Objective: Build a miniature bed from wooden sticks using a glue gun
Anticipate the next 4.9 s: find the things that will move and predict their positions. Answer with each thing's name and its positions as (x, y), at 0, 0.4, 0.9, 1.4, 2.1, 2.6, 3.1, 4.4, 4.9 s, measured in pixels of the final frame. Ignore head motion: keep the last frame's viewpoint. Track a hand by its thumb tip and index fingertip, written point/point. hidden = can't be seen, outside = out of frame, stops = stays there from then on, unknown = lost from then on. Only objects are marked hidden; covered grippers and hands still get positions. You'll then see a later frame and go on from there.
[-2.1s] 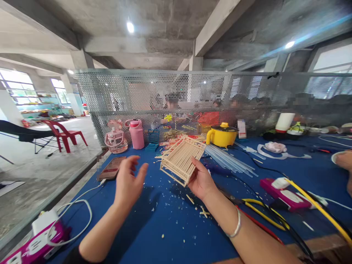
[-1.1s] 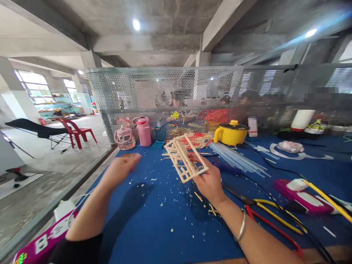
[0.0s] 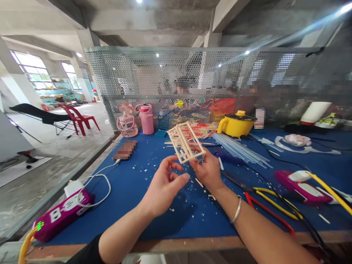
miniature wooden stick bed: (186, 143) (185, 147) (192, 137) (186, 152) (187, 146) (187, 151) (189, 152) (179, 166) (167, 165)
left hand: (188, 172)/(182, 163) (192, 161)/(197, 176) (203, 219)/(210, 216) (190, 170)/(199, 188) (206, 214)/(204, 251) (163, 136)/(173, 144) (175, 138)/(178, 140) (167, 158)/(168, 152) (156, 155)/(152, 150)
right hand: (191, 157)/(190, 148) (191, 161)/(191, 149) (195, 153)/(195, 143) (196, 160)/(191, 151) (193, 155)/(190, 147) (187, 159)/(187, 150) unknown

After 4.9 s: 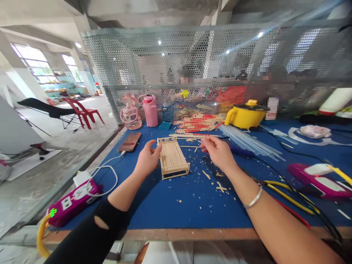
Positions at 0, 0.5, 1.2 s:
miniature wooden stick bed: (173, 157) (172, 157) (179, 151)
left hand: (161, 147)/(157, 142) (154, 146)/(154, 148) (173, 167)/(173, 151)
right hand: (202, 138)/(201, 144) (217, 214)/(208, 199) (207, 174)/(207, 173)

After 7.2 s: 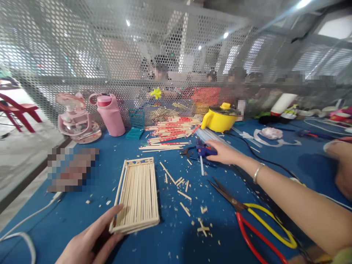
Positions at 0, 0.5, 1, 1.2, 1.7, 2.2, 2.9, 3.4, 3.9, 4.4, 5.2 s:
miniature wooden stick bed: (137, 195) (150, 178) (133, 175) (136, 179) (145, 180) (143, 179) (139, 174) (142, 177) (144, 178) (151, 183) (158, 183)
long thin wooden stick: (168, 173) (168, 173) (168, 173) (168, 173) (168, 173) (168, 173) (166, 169) (177, 196) (178, 190) (175, 190) (190, 217)
left hand: (118, 235)/(120, 207) (142, 207)/(143, 188) (124, 205)/(122, 188) (127, 212)/(128, 198) (129, 212)/(131, 198) (127, 210)/(131, 193) (125, 203)/(126, 187) (130, 209)/(131, 192) (131, 211)/(134, 197) (136, 217)/(141, 201) (150, 217)/(152, 195)
right hand: (207, 156)/(205, 143) (196, 164)/(197, 167) (167, 168)/(168, 171) (164, 184)/(166, 188) (184, 186)/(180, 193) (173, 187)/(177, 192) (172, 168)/(171, 170) (183, 186)/(182, 191) (184, 184)/(181, 188) (183, 186)/(179, 189) (192, 220)/(196, 218)

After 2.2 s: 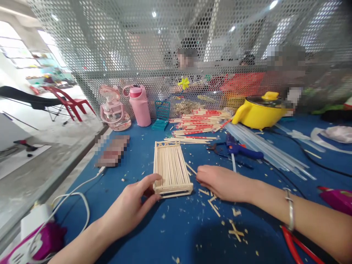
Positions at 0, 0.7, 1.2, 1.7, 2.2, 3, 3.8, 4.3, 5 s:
miniature wooden stick bed: (172, 169) (167, 163) (169, 165) (171, 167) (179, 173) (185, 168) (184, 168) (184, 163) (181, 165)
long thin wooden stick: (191, 169) (194, 162) (208, 191) (209, 185) (205, 184) (221, 199) stops
short wooden stick piece: hidden hidden hidden hidden hidden hidden (226, 208) (205, 213) (206, 227)
left hand: (157, 194)/(161, 179) (155, 188)/(155, 173) (159, 194)/(160, 179) (161, 196)/(163, 183) (165, 202)/(169, 189) (180, 206)/(180, 185) (182, 200)/(178, 176) (177, 194)/(176, 173) (208, 231)/(203, 236)
right hand: (201, 181)/(205, 188) (200, 162)/(198, 164) (213, 183)/(211, 188) (215, 180)/(210, 184) (213, 183)/(206, 185) (224, 220)/(230, 220) (230, 214)/(223, 202) (209, 211)/(205, 212) (208, 230)/(203, 229)

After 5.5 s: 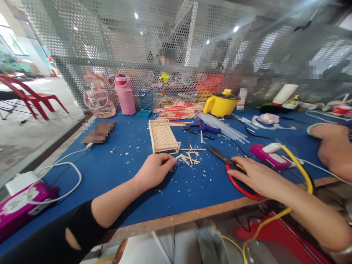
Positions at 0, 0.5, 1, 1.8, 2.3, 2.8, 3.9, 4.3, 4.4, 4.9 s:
red and yellow handled scissors: (238, 170) (257, 179) (208, 178) (202, 185) (198, 189) (196, 186) (199, 184) (202, 187) stops
short wooden stick piece: (178, 157) (176, 154) (174, 159) (173, 166) stops
left hand: (177, 159)/(175, 169) (175, 158)/(176, 166) (174, 159)/(175, 168) (174, 166)/(172, 180) (171, 167)/(171, 179) (172, 168)/(172, 179) (174, 166)/(175, 175) (175, 168)/(176, 178) stops
right hand: (233, 168)/(233, 159) (250, 183)/(237, 169) (191, 161)/(196, 183) unknown

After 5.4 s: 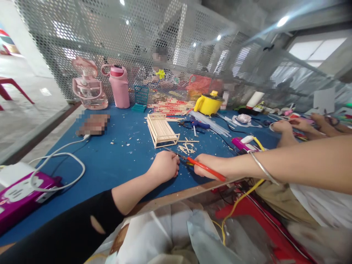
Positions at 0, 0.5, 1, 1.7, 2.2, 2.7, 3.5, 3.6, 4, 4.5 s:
miniature wooden stick bed: (162, 131) (162, 131) (165, 123) (156, 114) (153, 116) (154, 119) (159, 129) (159, 129) (160, 129) (159, 131)
red and yellow handled scissors: (200, 166) (236, 165) (231, 159) (224, 152) stops
left hand: (177, 158)/(179, 166) (177, 161)/(170, 159) (164, 132)/(159, 139) (152, 118)/(149, 126) (151, 119)/(147, 127) (153, 124)/(149, 131) (152, 148)/(143, 138) (156, 144)/(146, 129) (167, 141)/(166, 143) (165, 143)/(165, 141)
right hand: (200, 175)/(203, 174) (222, 160)/(234, 168) unknown

